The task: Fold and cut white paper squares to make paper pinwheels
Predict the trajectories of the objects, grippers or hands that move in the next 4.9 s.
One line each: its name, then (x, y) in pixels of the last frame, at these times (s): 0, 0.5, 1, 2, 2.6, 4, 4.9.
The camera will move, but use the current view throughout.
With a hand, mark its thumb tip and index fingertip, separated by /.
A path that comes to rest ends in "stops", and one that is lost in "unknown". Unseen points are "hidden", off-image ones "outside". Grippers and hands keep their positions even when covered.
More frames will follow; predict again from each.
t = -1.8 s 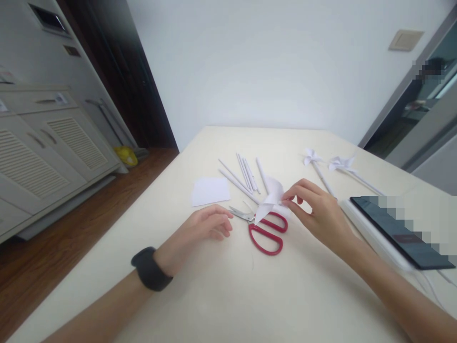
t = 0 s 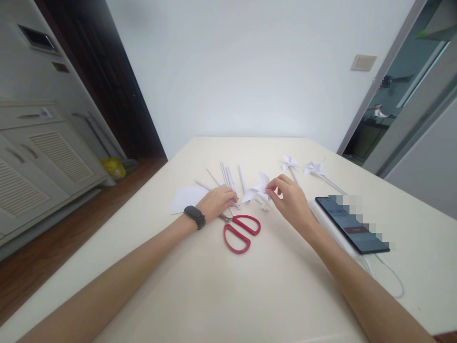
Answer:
white paper pinwheel head: (258, 191) (261, 188) (271, 183) (251, 206) (244, 210) (275, 180) (274, 177)
rolled white paper stick: (216, 193) (214, 190) (220, 218) (225, 265) (229, 274) (244, 234) (248, 221)
left hand: (236, 202)/(238, 205) (241, 197)/(242, 199) (246, 185)/(240, 187) (242, 220)/(243, 234) (244, 227)/(243, 238) (246, 246)/(250, 238) (245, 253)/(250, 237)
right hand: (271, 191)/(269, 192) (273, 188)/(271, 190) (276, 183)/(271, 183) (254, 201)/(250, 203) (250, 205)/(248, 209) (276, 186)/(275, 183) (276, 180)/(277, 185)

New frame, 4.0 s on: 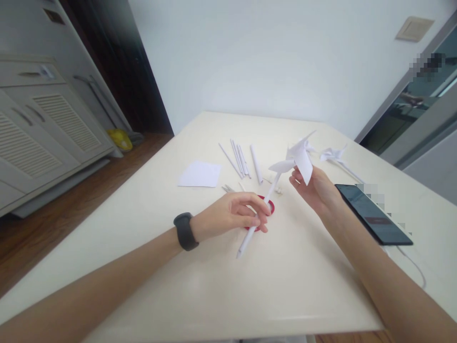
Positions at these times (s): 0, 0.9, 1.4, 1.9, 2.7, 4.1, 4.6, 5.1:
white paper pinwheel head: (298, 159) (300, 154) (299, 153) (299, 155) (297, 156) (292, 161) (292, 162) (279, 147)
rolled white paper stick: (261, 212) (265, 199) (262, 197) (261, 198) (262, 200) (262, 206) (261, 211) (259, 211)
left hand: (265, 222)/(269, 216) (262, 229)/(267, 215) (261, 227)/(263, 212) (263, 225)/(262, 213) (263, 225)/(263, 213) (267, 230)/(263, 225) (267, 231)/(264, 232) (267, 230)/(271, 223)
right hand: (298, 165)/(298, 162) (302, 158)/(302, 163) (304, 154)/(297, 154) (306, 154)/(300, 158) (305, 155)/(299, 156) (299, 159)/(298, 166) (295, 162)/(296, 167) (302, 157)/(300, 166)

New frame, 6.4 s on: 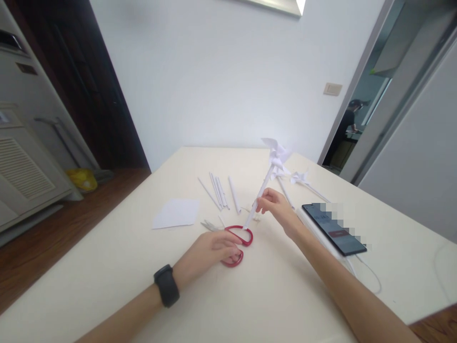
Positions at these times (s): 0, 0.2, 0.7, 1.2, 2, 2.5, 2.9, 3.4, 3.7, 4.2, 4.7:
white paper pinwheel head: (276, 157) (271, 153) (269, 171) (265, 181) (265, 177) (271, 175) (281, 176) stops
rolled white paper stick: (260, 195) (268, 190) (276, 196) (272, 200) (275, 195) (281, 192) (288, 192) stops
red-handled scissors: (231, 238) (231, 238) (231, 238) (231, 238) (231, 238) (231, 238) (231, 240) (231, 242) (228, 256) (225, 259) (224, 257)
left hand: (239, 250)/(241, 246) (240, 249)/(242, 246) (240, 251)/(242, 248) (239, 251)/(242, 249) (236, 256)/(242, 253) (236, 254)/(242, 254) (236, 254)/(242, 254) (232, 260)/(240, 263) (217, 248)/(221, 257) (217, 252)/(220, 260) (193, 224)/(195, 226)
right hand: (259, 200)/(260, 202) (268, 196)/(268, 197) (278, 199)/(277, 199) (275, 204)/(280, 201) (283, 202)/(280, 202) (290, 202)/(287, 203) (293, 204)/(291, 204) (256, 213)/(250, 211) (246, 221)/(240, 221) (256, 219)/(247, 220) (250, 221)/(242, 224)

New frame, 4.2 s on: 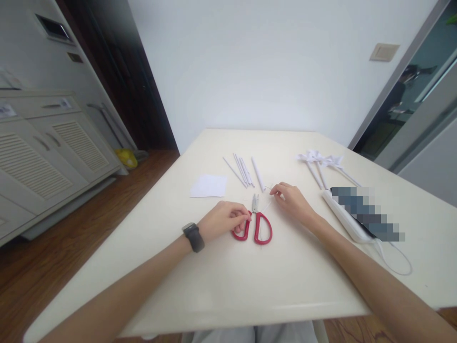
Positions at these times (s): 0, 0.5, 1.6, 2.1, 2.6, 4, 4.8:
left hand: (248, 217)/(250, 224) (225, 193)/(226, 195) (220, 195)/(218, 196) unknown
right hand: (280, 195)/(272, 196) (275, 196)/(268, 198) (264, 208)/(251, 201) (264, 209)/(252, 205) (260, 208)/(251, 206) (251, 198)/(244, 200) (254, 197)/(246, 200)

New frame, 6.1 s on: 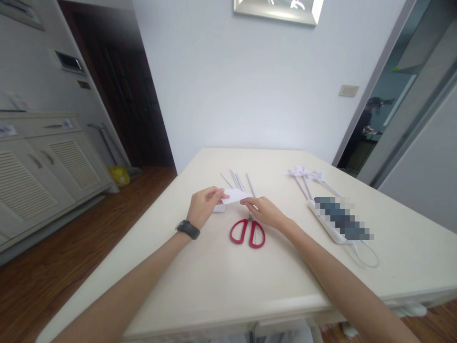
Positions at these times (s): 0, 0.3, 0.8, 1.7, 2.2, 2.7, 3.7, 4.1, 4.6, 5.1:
white paper square: (233, 196) (235, 199) (236, 199) (238, 191) (237, 192) (239, 189) (240, 196) (237, 199) stops
left hand: (225, 191)/(227, 198) (231, 199)/(229, 203) (233, 207)/(234, 208) (231, 199)/(210, 185) (234, 202)/(233, 202) (235, 200)/(237, 199) (240, 204)/(243, 207) (243, 210)/(248, 205) (241, 207)/(245, 208) (236, 202)/(240, 206)
right hand: (248, 205)/(240, 204) (251, 194)/(242, 199) (249, 197)/(243, 205) (249, 201)/(242, 203) (253, 193)/(246, 199) (252, 191)/(245, 197) (253, 193)/(242, 183) (253, 204)/(234, 196) (255, 204)/(235, 197) (256, 206)/(234, 199)

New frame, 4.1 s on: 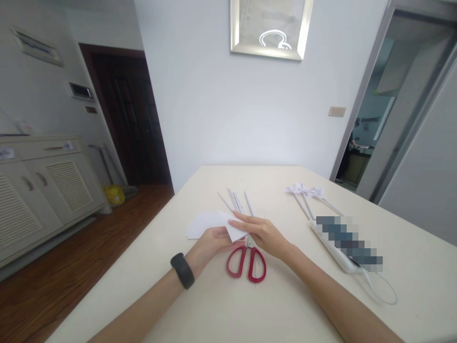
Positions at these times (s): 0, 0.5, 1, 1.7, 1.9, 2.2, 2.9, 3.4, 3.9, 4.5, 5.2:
white paper square: (235, 225) (235, 226) (235, 226) (236, 225) (239, 225) (239, 225) (242, 223) (243, 223) (243, 223) (245, 227) (245, 231)
left hand: (241, 239)/(246, 232) (238, 235)/(243, 236) (233, 229)/(238, 233) (236, 231)/(239, 236) (241, 234)/(242, 242) (243, 238)/(244, 245) (246, 245)/(247, 245) (243, 243)/(245, 245) (244, 240)/(244, 247) (237, 239)/(238, 245) (234, 240)/(234, 246)
right hand: (252, 229)/(232, 222) (254, 229)/(233, 222) (255, 231)/(232, 225) (240, 239)/(236, 215) (242, 234)/(239, 221) (244, 234)/(239, 224) (247, 231)/(242, 221) (246, 230)/(243, 220) (246, 230)/(243, 220) (247, 224)/(245, 224) (247, 226)/(253, 228)

